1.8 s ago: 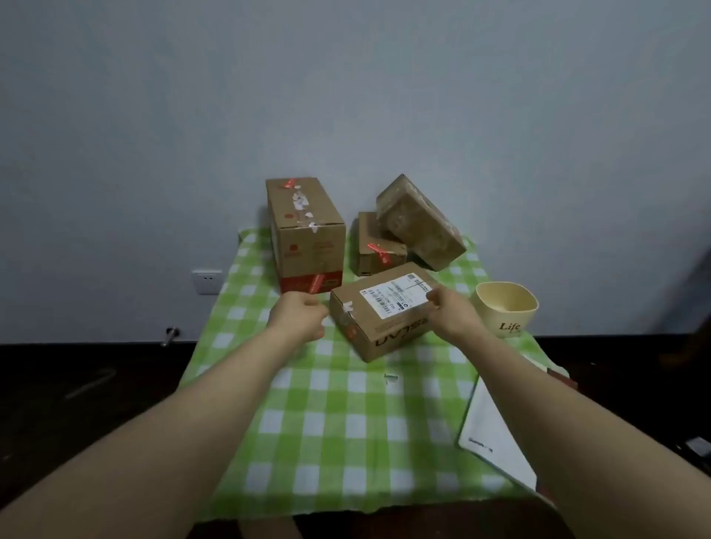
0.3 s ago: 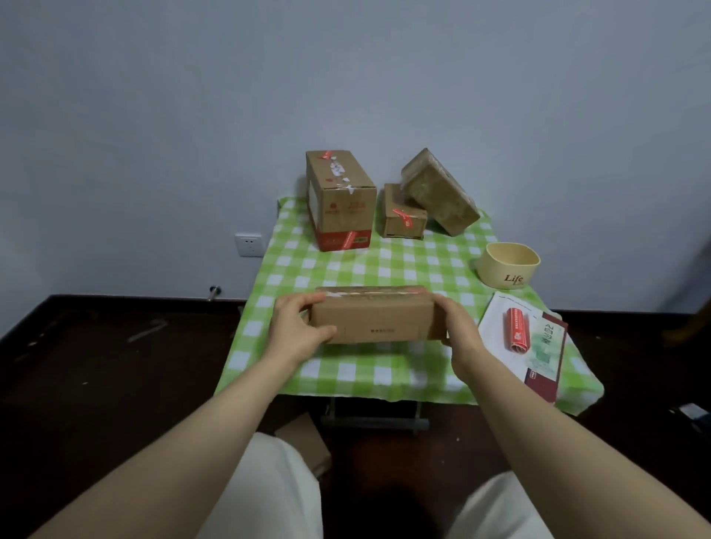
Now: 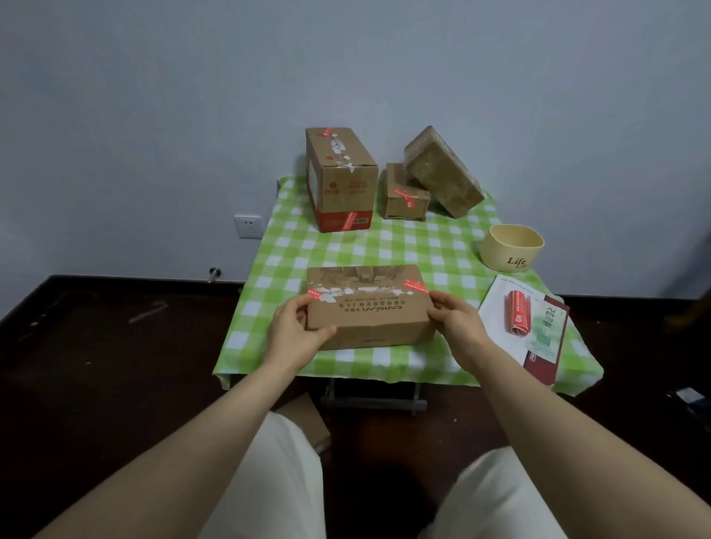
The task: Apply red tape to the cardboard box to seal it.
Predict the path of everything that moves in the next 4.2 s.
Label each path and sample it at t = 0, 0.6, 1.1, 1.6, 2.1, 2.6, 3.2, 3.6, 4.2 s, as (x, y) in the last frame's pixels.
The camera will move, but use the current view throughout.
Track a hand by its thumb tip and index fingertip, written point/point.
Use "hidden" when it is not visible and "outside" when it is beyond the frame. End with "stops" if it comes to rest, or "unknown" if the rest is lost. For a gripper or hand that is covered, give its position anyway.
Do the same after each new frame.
left hand: (336, 330)/(312, 296) (392, 292)/(390, 266) (389, 296)/(387, 271) stops
right hand: (433, 315)/(425, 297) (433, 303)/(431, 290) (411, 279)/(404, 284) (415, 282)/(405, 288) (416, 276)/(406, 284) (407, 288)/(401, 284) (401, 283)/(401, 275) (402, 285)/(397, 286) (404, 289)/(406, 281)

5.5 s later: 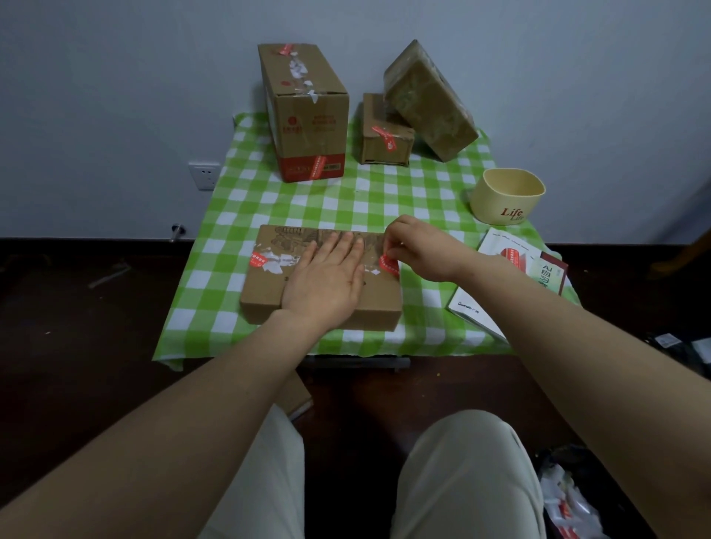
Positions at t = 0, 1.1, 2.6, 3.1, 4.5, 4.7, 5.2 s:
flat brown cardboard box: (322, 277) (322, 276) (310, 251) (316, 253) (316, 256) (316, 254) (315, 275)
red tape strip: (389, 264) (395, 268) (371, 290) (380, 298) (378, 317) (385, 311) (392, 237)
left hand: (361, 260)/(359, 229) (405, 306)/(353, 233) (355, 313)/(361, 245) (355, 312)/(362, 245) (354, 314)/(360, 246) (346, 328)/(360, 245) (373, 310)/(367, 247)
right hand: (389, 250)/(388, 249) (413, 263)/(401, 220) (379, 291)/(376, 283) (380, 299)/(378, 295) (388, 322)/(380, 316) (395, 313)/(383, 298) (390, 286)/(393, 235)

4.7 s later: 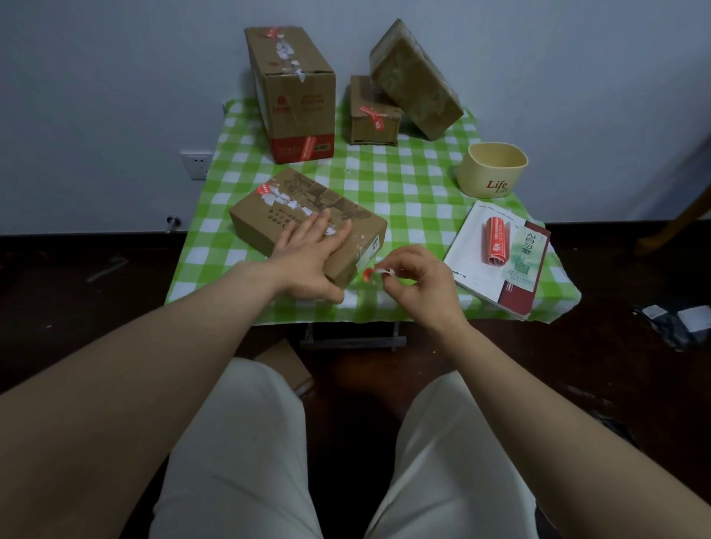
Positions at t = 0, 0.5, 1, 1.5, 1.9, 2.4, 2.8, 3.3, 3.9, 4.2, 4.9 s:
flat brown cardboard box: (309, 226) (309, 246) stops
red tape strip: (375, 272) (381, 205) (374, 214) (374, 221) (375, 232) (364, 254) (357, 225) (354, 226) (353, 228) (358, 228) (346, 231)
left hand: (340, 294)/(351, 216) (365, 276)/(357, 217) (385, 214)/(361, 196) (357, 226)/(361, 212) (350, 230)/(360, 221) (345, 255)/(333, 232) (339, 217)/(331, 208) (342, 218)/(329, 210) (339, 224)/(329, 214) (333, 219)/(323, 202) (358, 281)/(346, 212)
right hand: (386, 276)/(374, 262) (380, 253)/(382, 205) (381, 249)/(371, 221) (377, 227)/(375, 224) (378, 241)/(394, 202) (386, 247)/(389, 247) (380, 222)/(384, 225) (373, 220)/(376, 220) (371, 219)/(378, 222) (405, 226)/(395, 221) (354, 285)/(359, 215)

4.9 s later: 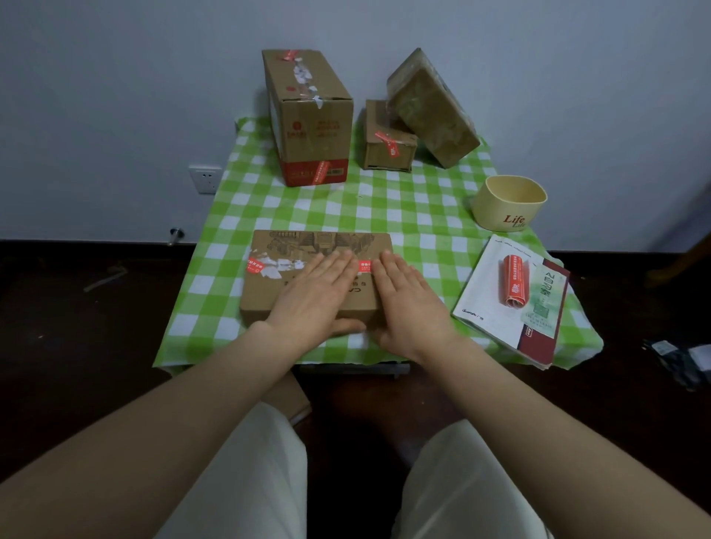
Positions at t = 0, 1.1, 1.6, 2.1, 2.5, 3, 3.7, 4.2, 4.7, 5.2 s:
flat brown cardboard box: (320, 280) (320, 280) (320, 280) (320, 280) (320, 280) (331, 268) stops
red tape strip: (254, 266) (254, 266) (254, 266) (254, 266) (254, 266) (254, 266) (254, 266) (254, 266) (322, 313) (322, 313)
left hand: (371, 320)/(361, 246) (356, 331)/(348, 249) (364, 326)/(358, 243) (369, 330)/(354, 245) (350, 320)/(344, 250) (287, 276)/(268, 253) (288, 271)/(266, 242) (322, 288)/(327, 262) stops
right hand: (366, 324)/(374, 250) (377, 329)/(376, 255) (372, 320)/(369, 245) (357, 325)/(353, 250) (375, 319)/(376, 251) (395, 267)/(390, 231) (381, 262)/(406, 220) (339, 291)/(334, 291) (339, 285)/(338, 301) (333, 286)/(331, 297)

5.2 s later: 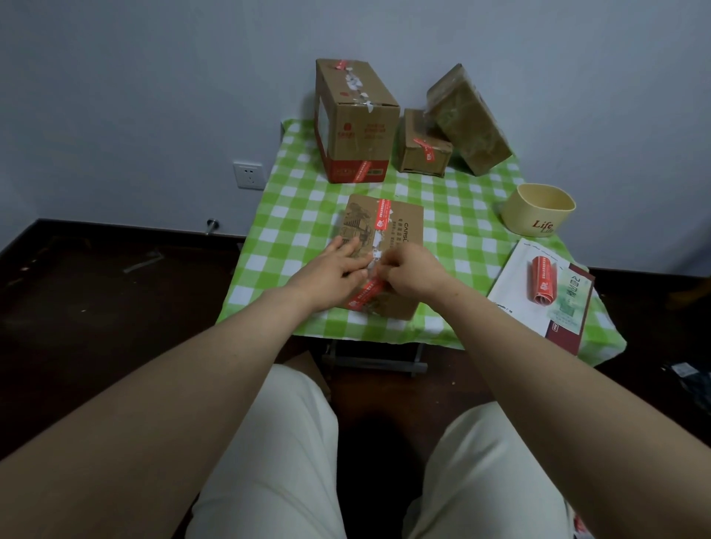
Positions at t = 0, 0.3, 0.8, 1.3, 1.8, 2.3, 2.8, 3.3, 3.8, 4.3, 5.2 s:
red tape strip: (367, 292) (367, 293) (370, 295) (402, 295) (402, 301) stops
left hand: (367, 269)/(373, 250) (367, 269)/(373, 250) (357, 308)/(370, 248) (388, 307)/(387, 268) (389, 305)/(384, 278) (387, 304)/(383, 279) (389, 304)/(385, 277) (389, 304)/(381, 275) stops
right hand: (380, 268)/(376, 278) (379, 266)/(378, 280) (419, 264)/(428, 250) (412, 273)/(405, 269) (409, 276)/(401, 277) (399, 275)/(390, 268) (399, 285)/(403, 266) (412, 275)/(407, 273) (407, 285)/(418, 275) (420, 288)/(416, 281) (409, 293)/(416, 283)

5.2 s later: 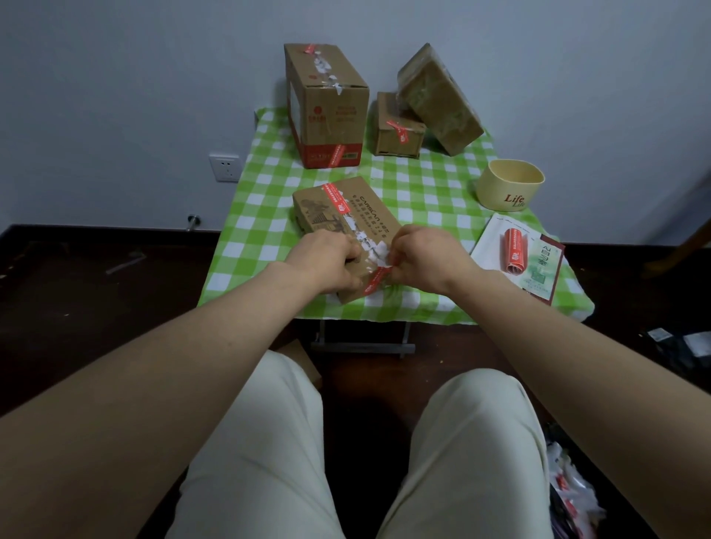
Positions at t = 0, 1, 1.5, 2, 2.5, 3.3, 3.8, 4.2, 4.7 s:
red tape strip: (375, 280) (376, 281) (378, 284) (378, 292) (381, 300) (421, 213) (429, 200) (417, 181) (395, 217)
left hand: (362, 280)/(354, 256) (362, 280)/(353, 253) (362, 280)/(352, 253) (362, 280)/(355, 252) (363, 278)/(356, 251) (355, 258)/(347, 233) (342, 214)/(290, 188) (303, 219)/(282, 232) (418, 239)/(378, 187)
right hand: (382, 268)/(390, 259) (381, 273)/(391, 263) (391, 283)/(396, 276) (393, 297)/(393, 290) (400, 310)/(398, 304) (415, 267)/(439, 213) (391, 251)/(444, 202) (402, 229)/(420, 187) (413, 247)/(401, 226)

